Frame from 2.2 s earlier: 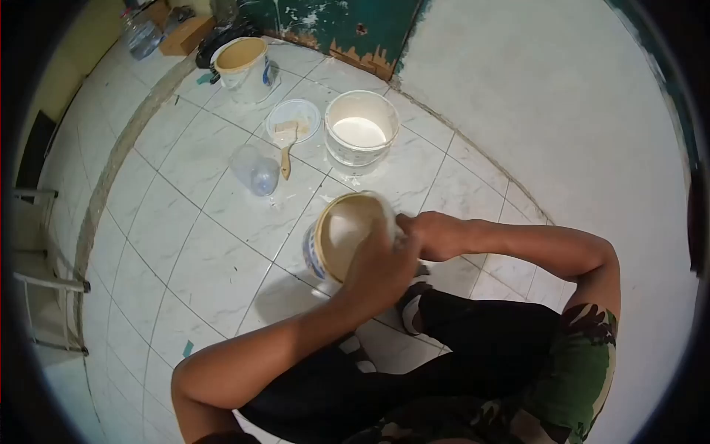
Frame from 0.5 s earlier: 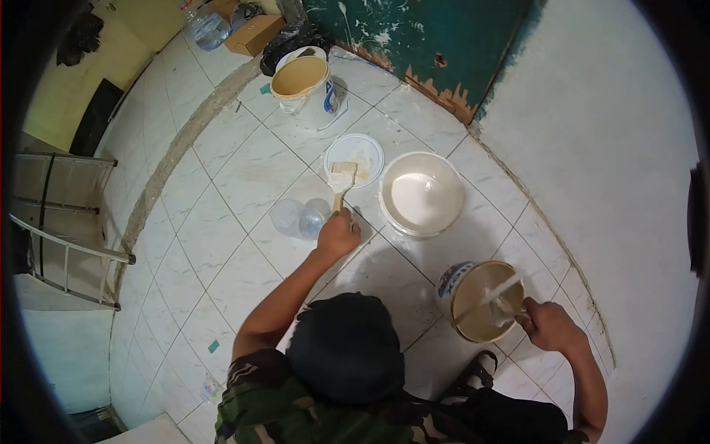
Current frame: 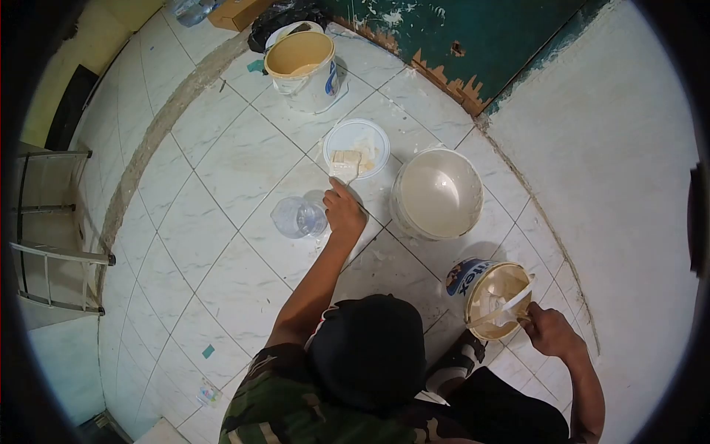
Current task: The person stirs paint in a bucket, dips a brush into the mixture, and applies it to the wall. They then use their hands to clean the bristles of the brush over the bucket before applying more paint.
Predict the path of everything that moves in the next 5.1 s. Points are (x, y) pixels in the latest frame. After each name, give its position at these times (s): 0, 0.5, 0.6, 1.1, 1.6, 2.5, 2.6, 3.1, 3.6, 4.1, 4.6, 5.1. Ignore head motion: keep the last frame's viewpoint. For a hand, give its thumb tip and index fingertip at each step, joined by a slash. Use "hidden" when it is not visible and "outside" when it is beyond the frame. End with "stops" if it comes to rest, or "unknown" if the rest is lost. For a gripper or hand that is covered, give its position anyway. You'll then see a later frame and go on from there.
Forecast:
small wooden-handled paintbrush: (345, 168) (347, 161) (346, 160) (354, 158) (369, 171) (369, 171) (369, 171) (369, 171) (369, 171) (367, 170) (359, 152) (277, 43)
left hand: (354, 209)/(331, 184) (351, 192)/(333, 175) (352, 191)/(334, 173) (353, 176)/(334, 167) (345, 133)/(321, 124) (352, 139)/(320, 141) (350, 144)/(316, 151) (338, 145)/(317, 153) (361, 172)/(335, 174) (382, 201)/(370, 205) (349, 153)/(356, 163) (265, 59)/(273, 70)
right hand: (527, 327)/(535, 320) (527, 320)/(534, 312) (527, 319)/(533, 312) (528, 320)/(533, 309) (531, 318)/(535, 308) (532, 315)/(536, 304) (533, 317)/(536, 304) (532, 316)/(534, 301) (532, 316)/(535, 305) (531, 316)/(534, 305) (529, 317)/(534, 303) (528, 317)/(530, 299)

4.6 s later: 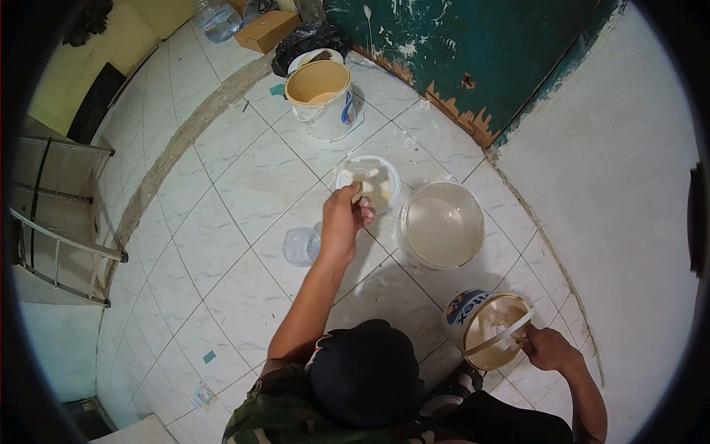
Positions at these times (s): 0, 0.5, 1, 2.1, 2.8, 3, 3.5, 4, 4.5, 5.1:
small wooden-handled paintbrush: (357, 183) (291, 76) (308, 80) (310, 96) (305, 86) (298, 94) stops
round white bucket lid: (369, 183) (369, 183) (369, 183) (369, 183) (369, 183) (369, 183) (369, 185) (375, 194) (352, 179) (395, 199)
left hand: (355, 183)/(361, 192) (282, 90)/(289, 100) (291, 75)/(293, 81) (309, 84)/(300, 83) (315, 78)/(300, 75) (354, 144)/(343, 145) (349, 177)/(343, 157) (359, 172)/(349, 165) (330, 155)/(332, 152) (364, 164)/(369, 167)

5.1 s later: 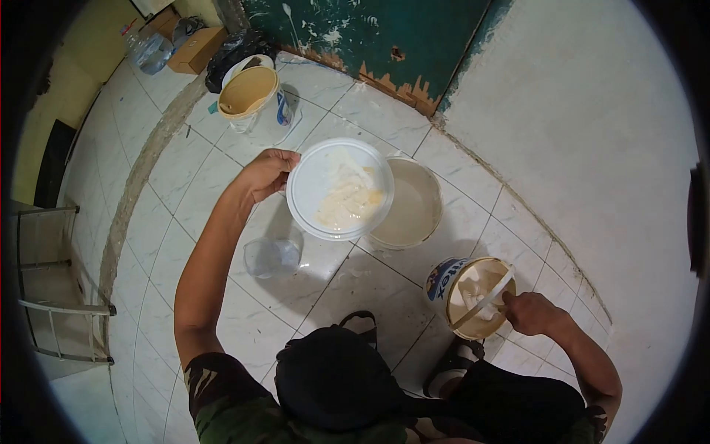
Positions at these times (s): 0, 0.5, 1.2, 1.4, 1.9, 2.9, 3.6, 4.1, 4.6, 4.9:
round white bucket lid: (339, 189) (362, 199) (381, 200) (388, 200) (394, 200) (398, 201) (397, 202) (378, 180) (340, 149) (320, 137)
large white paint bucket: (404, 203) (404, 203) (404, 203) (404, 203) (404, 203) (404, 203) (395, 209) (380, 189) (341, 160) (319, 149)
left hand: (300, 161)/(305, 163) (319, 178)/(328, 176) (340, 177)/(339, 185) (347, 177)/(339, 182) (353, 179)/(339, 171) (375, 269)/(386, 269) (421, 258)/(429, 234) (411, 232)/(414, 211) (384, 190)/(381, 170) (364, 175)/(361, 159)

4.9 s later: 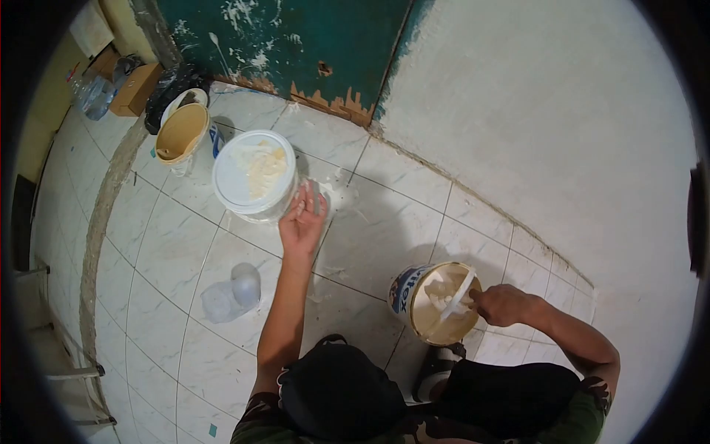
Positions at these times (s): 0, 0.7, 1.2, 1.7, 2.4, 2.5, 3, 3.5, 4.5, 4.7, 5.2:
tan-rimmed paint bucket with blue label: (436, 303) (453, 302) (470, 308) (494, 273) (442, 227) (440, 224) (397, 208) (394, 210) (386, 211) stops
wide paintbrush: (450, 300) (472, 299) (483, 305) (506, 274) (476, 228) (469, 222) (441, 210) (428, 195) (433, 220) stops
round white bucket lid: (254, 171) (232, 161) stops
large white paint bucket: (259, 181) (239, 172) stops
left hand: (303, 204)/(298, 187) (388, 250)/(390, 254) (487, 306)/(469, 306) (511, 262)/(493, 272) (445, 175)/(429, 202) (449, 166)/(429, 194) (398, 148)/(379, 152) (372, 156)/(359, 166) (360, 167)/(358, 174) (356, 171)/(358, 178) (353, 171)/(354, 178)
right hand: (483, 312)/(480, 299) (490, 307)/(488, 296) (501, 306)/(501, 301) (521, 270)/(518, 260) (506, 224)/(504, 220) (502, 221)/(501, 219) (478, 220)/(477, 228) (459, 233)/(455, 230) (461, 246)/(466, 236) (459, 246)/(462, 237) (458, 244)/(458, 235)

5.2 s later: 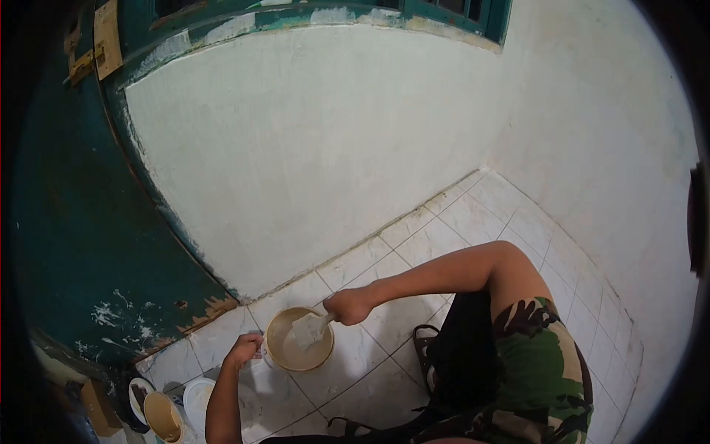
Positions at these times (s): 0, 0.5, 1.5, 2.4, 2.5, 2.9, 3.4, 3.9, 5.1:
tan-rimmed paint bucket with blue label: (300, 340) (300, 343) (304, 340) (305, 340) (305, 341) (304, 341) (286, 344) stops
wide paintbrush: (313, 326) (311, 330) (306, 329) (296, 320) (295, 319) (280, 305) (154, 129) (160, 114) (178, 151)
left hand: (260, 342)/(266, 345) (261, 350)/(268, 352) (261, 345)/(264, 349) (261, 346)/(265, 349) (261, 345)/(265, 349) (260, 345)/(264, 347) (330, 336)/(332, 340) (331, 367)/(328, 366) (309, 369)/(312, 363)
right hand: (339, 319)/(336, 312) (340, 322)/(339, 315) (337, 320)/(331, 310) (330, 317)/(327, 308) (330, 315)/(326, 307) (318, 310)/(318, 303) (174, 166)/(189, 162) (168, 152)/(181, 146) (187, 190)/(198, 186)

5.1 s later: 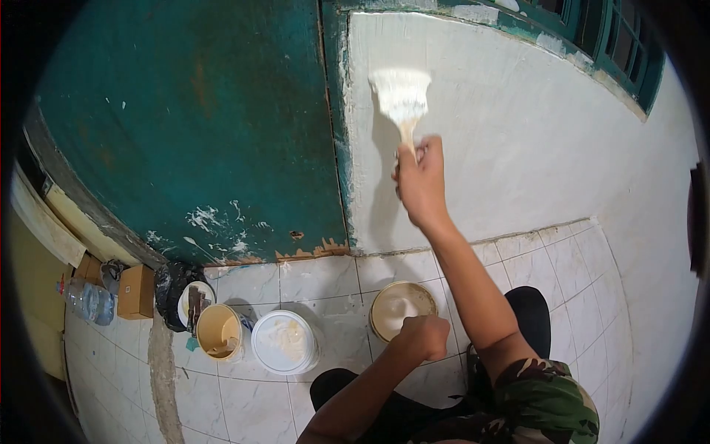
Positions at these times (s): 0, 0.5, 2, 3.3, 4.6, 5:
wide paintbrush: (402, 104) (395, 117) (386, 188) (395, 179) (433, 63) (429, 176)
left hand: (430, 345)/(430, 340) (429, 348)/(429, 344) (409, 346)/(405, 343) (411, 346)/(408, 339) stops
right hand: (400, 146)/(413, 147) (397, 166)/(410, 164) (384, 217)/(394, 217) (396, 143)/(403, 147) (481, 46)/(497, 61) (460, 180)/(466, 188)

